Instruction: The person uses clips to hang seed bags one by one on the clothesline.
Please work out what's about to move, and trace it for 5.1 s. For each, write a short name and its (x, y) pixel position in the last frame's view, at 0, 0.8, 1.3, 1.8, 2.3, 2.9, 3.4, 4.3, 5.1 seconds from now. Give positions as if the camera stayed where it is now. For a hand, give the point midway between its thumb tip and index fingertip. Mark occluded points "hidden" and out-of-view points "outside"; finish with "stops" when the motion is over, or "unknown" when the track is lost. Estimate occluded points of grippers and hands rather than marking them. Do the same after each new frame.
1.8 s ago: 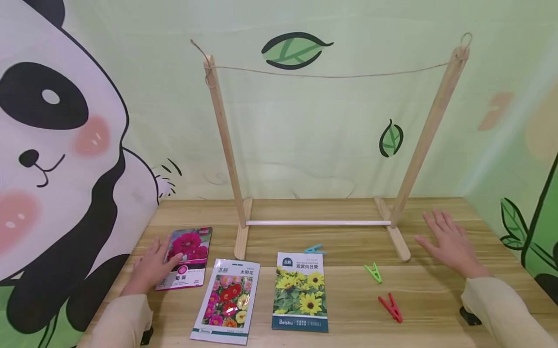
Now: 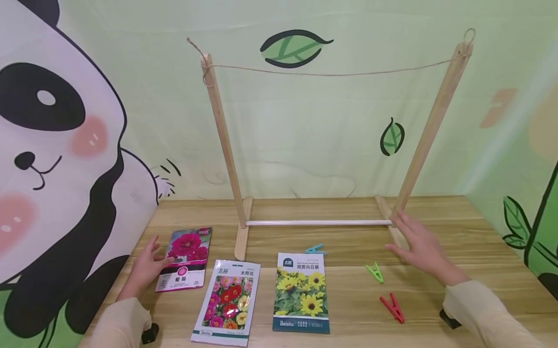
right hand: (376, 226) (358, 231) (346, 234) (336, 237) (332, 238) (324, 240) (318, 241) (312, 243) (312, 244)

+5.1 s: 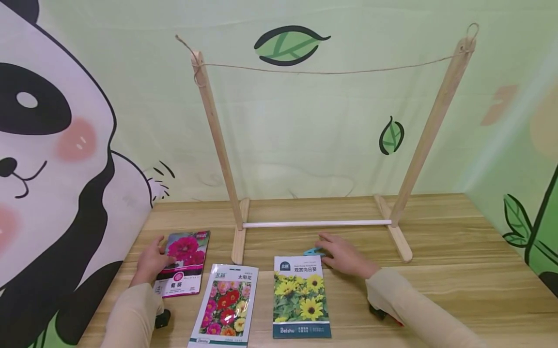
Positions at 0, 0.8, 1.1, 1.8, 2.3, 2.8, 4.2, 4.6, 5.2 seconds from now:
light blue clothespin: (314, 251) (315, 252) (315, 252) (315, 252) (319, 250) (321, 247) (324, 244) (325, 243) (325, 238)
right hand: (311, 246) (312, 247) (312, 247) (314, 244) (314, 242) (316, 240) (319, 238) (320, 236) (319, 233)

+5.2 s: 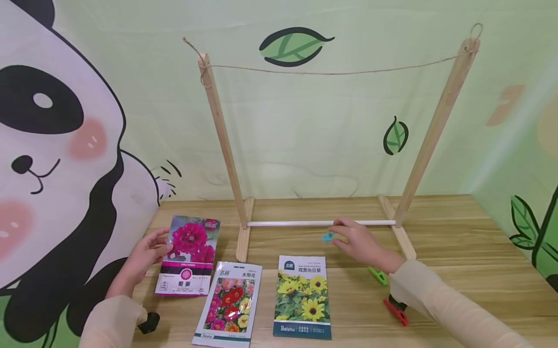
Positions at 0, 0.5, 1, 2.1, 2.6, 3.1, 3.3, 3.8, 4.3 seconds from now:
magenta flower seed packet: (188, 255) (190, 251) (193, 246) (205, 237) (211, 234) (218, 230) (221, 228) (228, 222) (234, 218)
light blue clothespin: (328, 237) (327, 234) (327, 231) (325, 222) (324, 218) (323, 212) (323, 208) (321, 198) (322, 187)
left hand: (178, 230) (177, 227) (180, 224) (189, 217) (196, 217) (201, 213) (204, 212) (208, 206) (214, 203)
right hand: (322, 232) (321, 229) (321, 228) (319, 218) (318, 214) (316, 208) (315, 205) (314, 196) (315, 186)

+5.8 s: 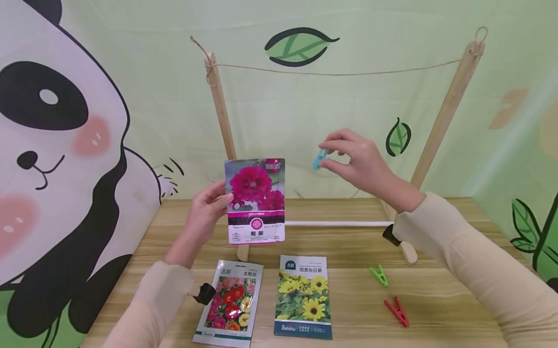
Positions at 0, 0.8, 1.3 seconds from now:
magenta flower seed packet: (255, 201) (262, 188) (262, 180)
light blue clothespin: (320, 159) (317, 142) (315, 131)
left hand: (232, 187) (238, 176) (238, 167)
right hand: (314, 159) (310, 142) (310, 131)

